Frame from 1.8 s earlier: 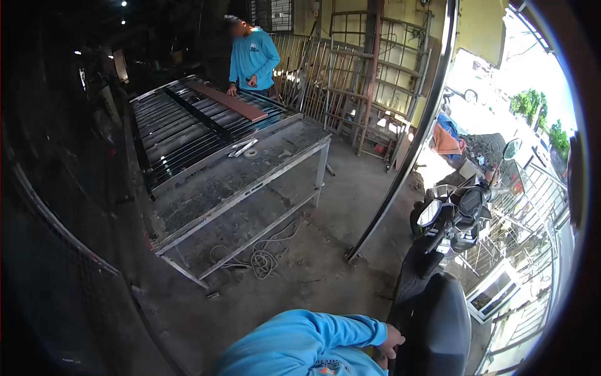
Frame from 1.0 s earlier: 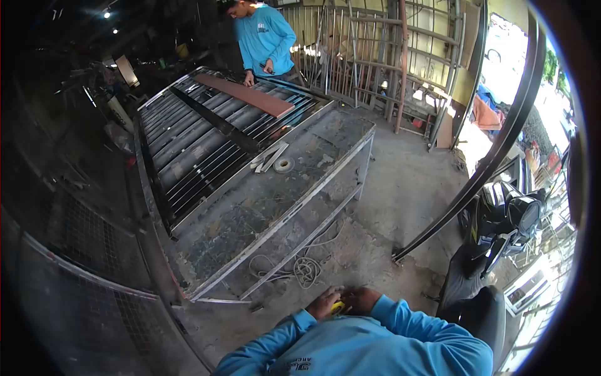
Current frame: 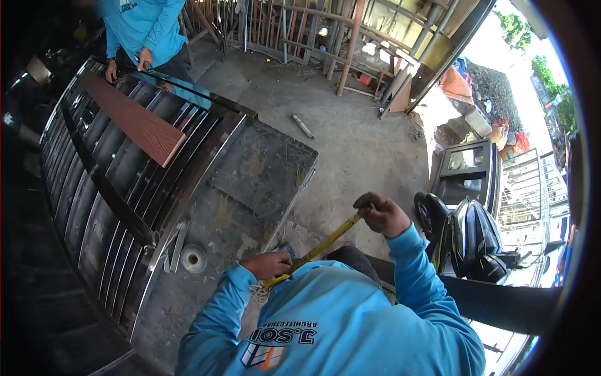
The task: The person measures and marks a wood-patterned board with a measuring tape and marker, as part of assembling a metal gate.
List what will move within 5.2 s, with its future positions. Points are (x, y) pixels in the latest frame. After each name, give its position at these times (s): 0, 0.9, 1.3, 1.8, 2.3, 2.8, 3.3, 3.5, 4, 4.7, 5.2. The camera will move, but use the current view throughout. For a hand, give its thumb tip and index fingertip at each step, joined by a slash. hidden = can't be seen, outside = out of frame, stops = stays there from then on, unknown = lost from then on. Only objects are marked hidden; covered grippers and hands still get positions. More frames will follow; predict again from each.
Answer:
yellow tape measure: (276, 278) (325, 99) (280, 44) (209, 32) (176, 19) (144, 25) (125, 32) (116, 33) (97, 42) (78, 67) (80, 78)
left hand: (289, 270)/(289, 270) (324, 86)/(327, 89) (278, 44)/(282, 47) (207, 31)/(210, 31) (177, 19)/(178, 20) (139, 23)/(140, 25) (102, 47)/(102, 47) (94, 55)/(93, 56) (89, 73)/(87, 77) (89, 72)/(87, 75) (92, 66)/(91, 67)
right hand: (362, 213)/(357, 209) (363, 72)/(360, 75) (320, 53)/(323, 56) (299, 51)/(301, 56) (216, 20)/(215, 20) (143, 24)/(143, 28) (120, 36)/(122, 37) (112, 37)/(113, 39) (93, 47)/(96, 47) (79, 69)/(79, 70) (82, 78)/(81, 80)

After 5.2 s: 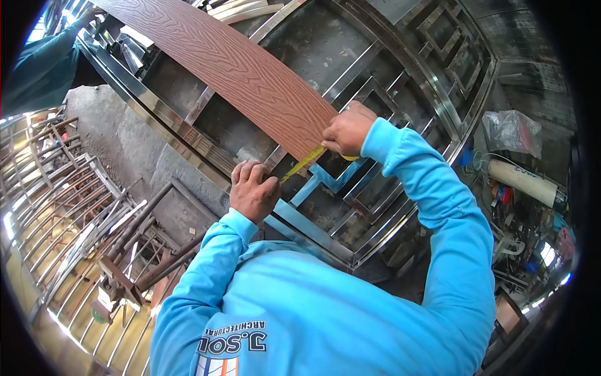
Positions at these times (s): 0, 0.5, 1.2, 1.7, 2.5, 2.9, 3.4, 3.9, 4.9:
yellow tape measure: (346, 153) (338, 153) (337, 155) (340, 154) (365, 126) (359, 149) (335, 154) (336, 154) (333, 177)
left hand: (275, 187)/(275, 181) (273, 192)/(271, 184) (273, 192)/(271, 185) (275, 195)/(271, 190) (275, 192)/(271, 182) (278, 194)/(270, 186) (275, 195)/(268, 188) (272, 191)/(271, 183) (260, 195)/(255, 187)
right hand: (328, 146)/(338, 143) (321, 142)/(324, 135) (325, 142)/(321, 139) (324, 149)/(323, 139) (346, 90)/(347, 109) (338, 150)/(333, 136) (318, 143)/(319, 136) (316, 140)/(320, 135) (315, 157)/(324, 148)

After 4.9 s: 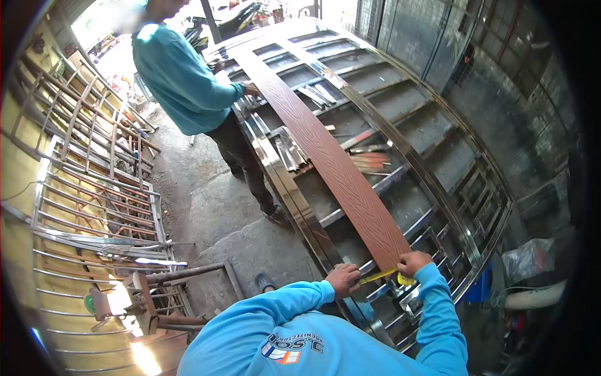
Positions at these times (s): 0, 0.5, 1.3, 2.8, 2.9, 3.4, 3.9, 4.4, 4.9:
yellow tape measure: (405, 278) (280, 272) (164, 155) (197, 70) (202, 66) (226, 55) stops
reddish-brown wood-patterned board: (324, 152) (324, 152) (324, 152) (324, 152) (324, 152) (233, 37) (236, 36) (237, 35) (232, 30)
left hand: (356, 284)/(355, 279) (214, 233)/(217, 229) (176, 234)/(178, 239) (213, 54)/(215, 52) (223, 52)/(226, 49) (241, 50)/(247, 46) (241, 50)/(247, 46) (241, 50)/(247, 46) (223, 59)/(222, 59)
right hand: (397, 266)/(400, 263) (268, 257)/(274, 258) (156, 150)/(160, 154) (203, 67)/(204, 68) (209, 62)/(211, 63) (230, 52)/(232, 53) stops

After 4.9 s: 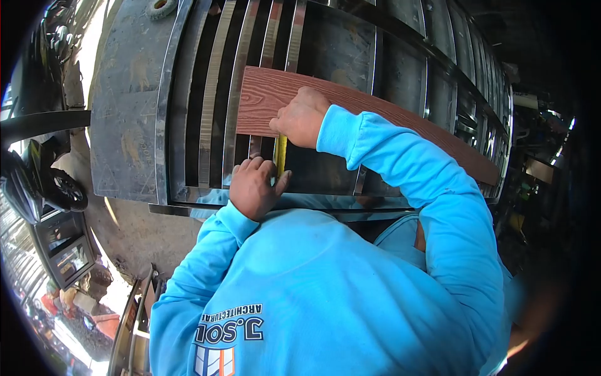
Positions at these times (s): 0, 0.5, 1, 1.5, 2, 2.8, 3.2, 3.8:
yellow tape measure: (282, 150) (322, 122) (290, 135) (316, 127) stops
reddish-brown wood-patterned board: (376, 109) (376, 109) (376, 109) (376, 123) (375, 128) (376, 133) (383, 132) (383, 132)
left hand: (280, 172)/(269, 173) (277, 176)/(271, 178) (262, 131)/(255, 126) (267, 92)/(253, 63) (267, 95)/(251, 68) (265, 101)/(250, 72) unknown
right hand: (289, 129)/(288, 129) (304, 108)/(302, 106) (299, 109)/(294, 109) stops

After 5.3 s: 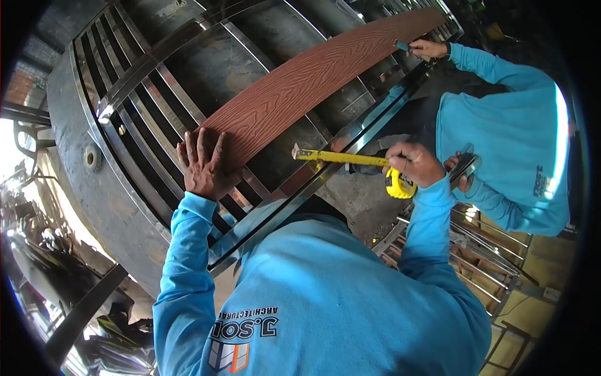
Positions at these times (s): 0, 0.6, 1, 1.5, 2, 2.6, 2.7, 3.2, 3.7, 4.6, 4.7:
yellow tape measure: (399, 183) (375, 215) (339, 170) (262, 152) (279, 152) (280, 152) (280, 152) (298, 168) (388, 223) (416, 255) (414, 254)
left hand: (233, 174)/(224, 134) (252, 194)/(242, 177) (267, 220)/(262, 213) (259, 199)/(254, 201) (260, 198)/(256, 197) (261, 199)/(256, 198) (261, 200)/(255, 196) (260, 200)/(257, 198) (308, 200)/(312, 191) (299, 223)/(292, 225) (305, 224)/(297, 224)
right hand: (391, 161)/(387, 162) (367, 198)/(363, 196) (320, 154)/(320, 149) (233, 149)/(229, 147) (249, 148)/(247, 145) (250, 146)/(247, 144) (249, 146)/(247, 144) (268, 153)/(268, 147) (379, 212)/(373, 208) (414, 252)/(412, 250) (413, 249)/(410, 248)

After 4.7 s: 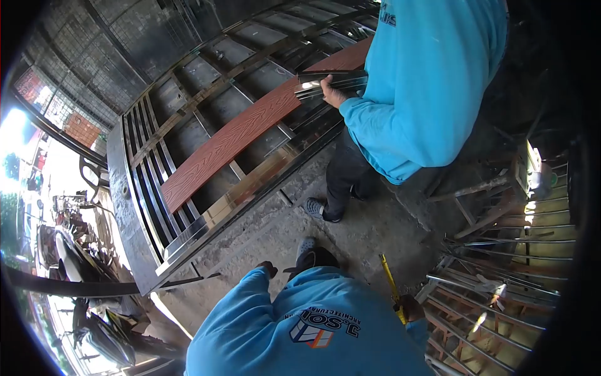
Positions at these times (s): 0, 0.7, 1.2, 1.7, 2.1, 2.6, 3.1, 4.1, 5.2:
yellow tape measure: (401, 311) (364, 289) (340, 274) (332, 301) (328, 296) (340, 289) (366, 229) (457, 133) (433, 40)
left hand: (276, 269)/(272, 270) (306, 218)/(307, 213) (239, 131)/(231, 119) (237, 121)/(230, 124) (236, 120)/(231, 122) (237, 120)/(232, 121) (252, 107)/(244, 104) (376, 44)/(363, 37) (373, 40)/(361, 38)
right hand: (397, 304)/(396, 304) (372, 295)/(372, 295) (336, 291)/(338, 291) (328, 300)/(328, 303) (322, 294)/(323, 294) (342, 279)/(341, 280) (373, 213)/(371, 218) (462, 128)/(459, 131) (429, 32)/(428, 35)

